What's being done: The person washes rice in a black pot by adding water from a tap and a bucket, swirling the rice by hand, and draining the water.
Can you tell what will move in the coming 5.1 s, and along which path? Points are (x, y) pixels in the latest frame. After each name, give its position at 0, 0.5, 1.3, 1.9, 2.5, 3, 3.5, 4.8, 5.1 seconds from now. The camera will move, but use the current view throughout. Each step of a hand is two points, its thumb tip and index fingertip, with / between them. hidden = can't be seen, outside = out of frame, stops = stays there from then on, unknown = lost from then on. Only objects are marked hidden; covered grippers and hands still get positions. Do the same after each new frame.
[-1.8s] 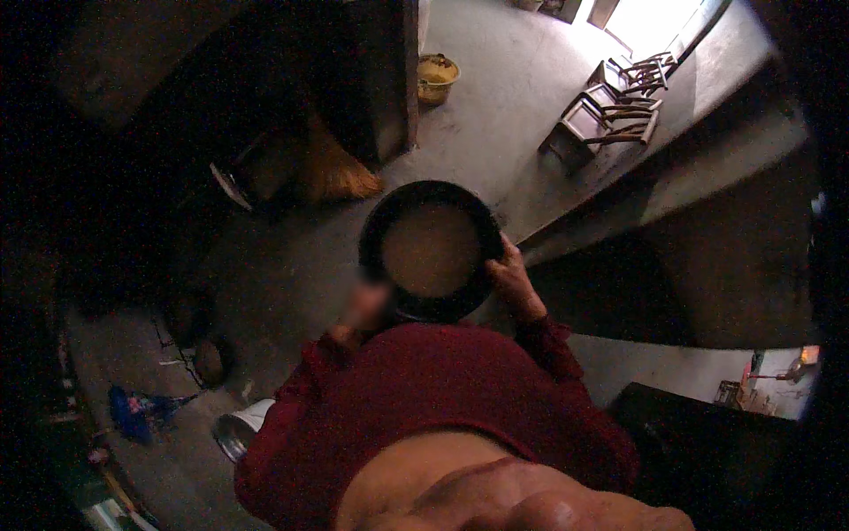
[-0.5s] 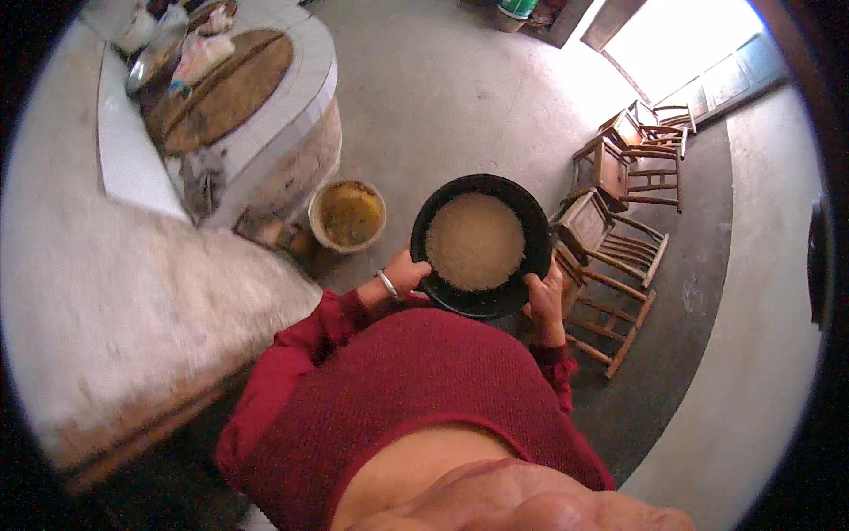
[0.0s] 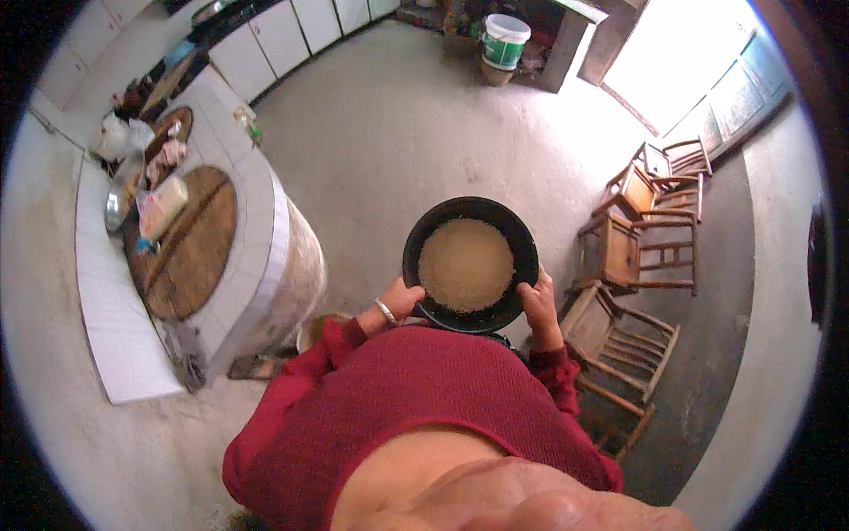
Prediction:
black pot of rice: (470, 264) (415, 113) outside outside outside outside outside outside outside
left hand: (426, 287)/(431, 284) (389, 141)/(390, 141) (386, 8)/(385, 7) outside outside outside outside outside outside
right hand: (524, 283)/(519, 260) (457, 109)/(448, 96) outside outside outside outside outside outside outside

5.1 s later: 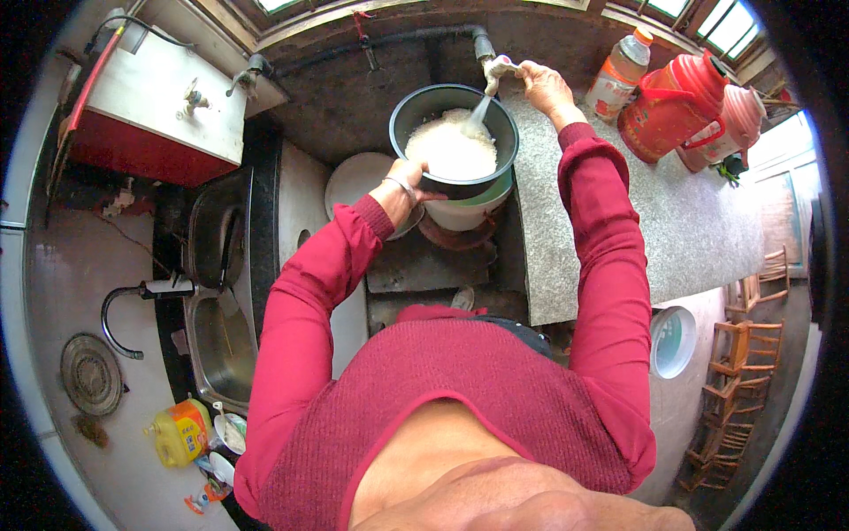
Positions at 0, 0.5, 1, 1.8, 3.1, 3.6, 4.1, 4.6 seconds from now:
black pot of rice: (454, 139) (449, 142) (448, 141) (450, 146) (451, 153) (445, 196) (452, 311) (474, 358)
left hand: (430, 163)/(435, 160) (424, 169)/(427, 163) (425, 166)/(428, 160) (426, 170)/(429, 165) (427, 178)/(429, 173) (409, 232)/(416, 215) (403, 324)/(409, 297) (420, 358)/(440, 334)
right hand: (523, 72)/(521, 73) (523, 72)/(520, 72) (525, 72)/(521, 72) (524, 71)/(520, 71) (505, 70)/(504, 84) (441, 197)/(438, 189) (425, 292)/(425, 282) (434, 383)/(452, 377)

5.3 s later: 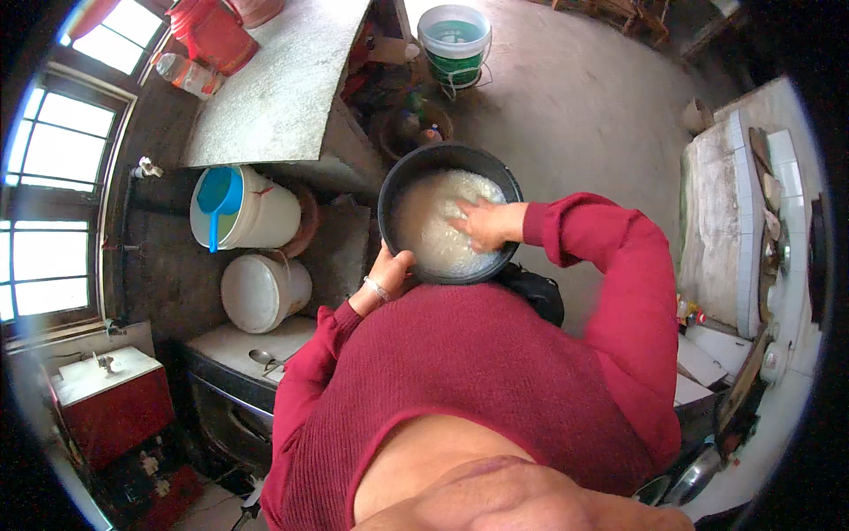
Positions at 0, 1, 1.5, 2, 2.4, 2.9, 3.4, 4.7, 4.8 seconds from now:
black pot of rice: (451, 214) (555, 173) (558, 138) (569, 128) (597, 114) (624, 114) (620, 86) (578, 18) (577, 14)
left hand: (412, 256)/(413, 239) (511, 184)/(505, 160) (512, 135)/(513, 116) (527, 119)/(531, 106) (562, 108)/(559, 93) (593, 111)/(586, 93) (589, 81)/(586, 70) (559, 25)/(545, 14) (561, 23)/(547, 11)
right hand: (472, 240)/(451, 223) (541, 227)/(530, 212) (546, 139)/(539, 122) (531, 145)/(520, 138) (595, 132)/(586, 112) (601, 121)/(594, 116) (608, 118)/(599, 112) outside outside

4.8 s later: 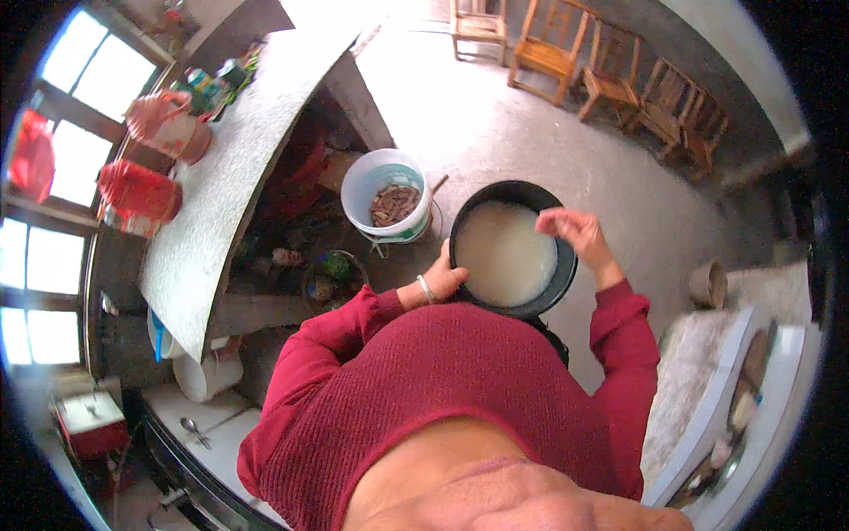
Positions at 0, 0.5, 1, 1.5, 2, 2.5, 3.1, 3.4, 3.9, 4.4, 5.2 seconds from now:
black pot of rice: (513, 248) (521, 234) (506, 229) (494, 223) (486, 225) (476, 233) (482, 232) (478, 238) (489, 241) (495, 241) (508, 244)
left hand: (467, 272)/(465, 238) (480, 264)/(468, 237) (474, 264)/(440, 242) (467, 260)/(432, 245) (456, 262)/(432, 248) (439, 267)/(424, 244) (445, 265)/(431, 241) (443, 274)/(430, 247) (450, 279)/(439, 251) (457, 280)/(447, 249) (473, 285)/(459, 255)
right hand: (558, 223)/(544, 223) (498, 254)/(477, 240) (518, 285)/(504, 260) (477, 241)/(461, 228) (479, 292)/(468, 288) (484, 267)/(460, 241) (464, 252)/(458, 246) (498, 274)/(475, 252) (469, 264)/(458, 257) (506, 295)/(488, 289) (529, 291)/(497, 287)

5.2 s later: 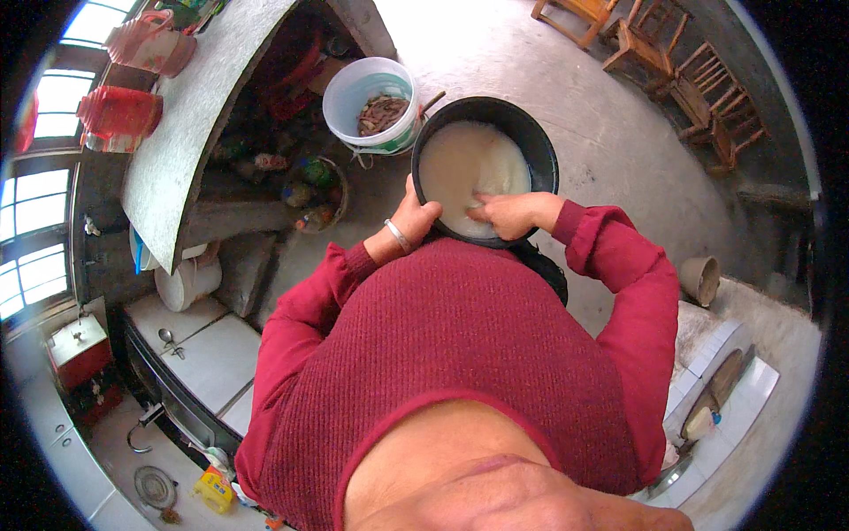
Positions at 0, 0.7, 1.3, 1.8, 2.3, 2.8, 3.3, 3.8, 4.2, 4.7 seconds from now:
black pot of rice: (484, 170) (484, 165) (453, 141) (397, 127) (337, 140) (284, 181) (291, 188) (307, 167) (321, 156) (350, 150)
white and green bucket of sweet potatoes: (373, 105) (373, 105) (373, 105) (373, 105) (373, 105) (373, 105) (374, 104) (421, 99) (498, 126) (506, 150)
left hand: (437, 207)/(429, 173) (439, 203)/(428, 171) (410, 179)/(388, 151) (361, 169)/(350, 143) (312, 188)/(313, 169) (278, 229)/(282, 221) (287, 231)/(290, 221) (300, 213)/(303, 204) (307, 194)/(311, 187) (334, 178)/(335, 174)
right hand: (501, 226)/(468, 214) (509, 189)/(478, 173) (446, 150)/(426, 144) (411, 180)/(383, 186) (329, 128)/(302, 131) (413, 112)/(430, 115) (406, 130)/(407, 131) (469, 126)/(468, 131) (511, 160)/(505, 160) (492, 179)/(483, 179)

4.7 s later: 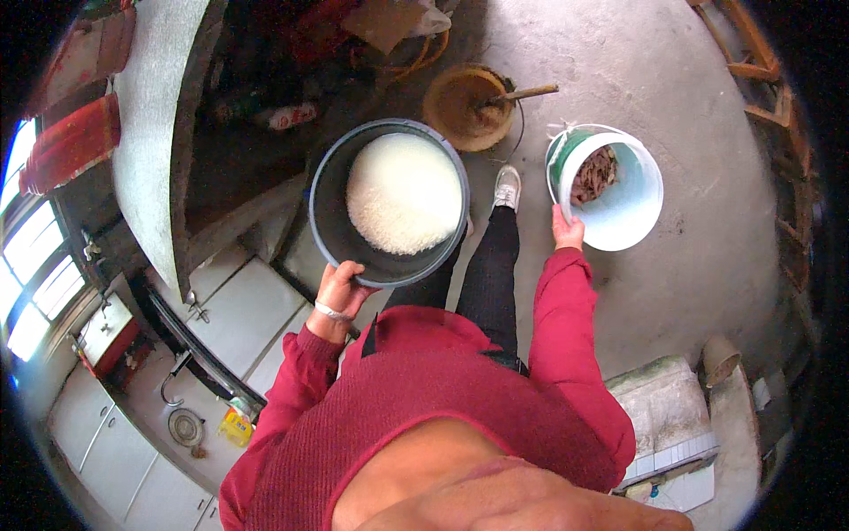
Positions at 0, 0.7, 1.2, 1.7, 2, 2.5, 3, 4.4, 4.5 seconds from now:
black pot of rice: (389, 203) (417, 205) (415, 207) (413, 209) (416, 211) (421, 214) stops
left hand: (360, 268)/(364, 242) (391, 257)/(398, 229) (385, 249)/(389, 242) (379, 234)/(356, 220) (382, 235)/(350, 217) (385, 233)/(350, 214) (389, 233)/(350, 213) (387, 223)/(344, 201) (388, 222)/(344, 200)
right hand: (574, 213)/(565, 205) (479, 219)/(485, 187) (474, 231)/(469, 203) (466, 237)/(461, 210) (471, 236)/(467, 209) (478, 240)/(473, 216) (481, 242)/(474, 221) stops

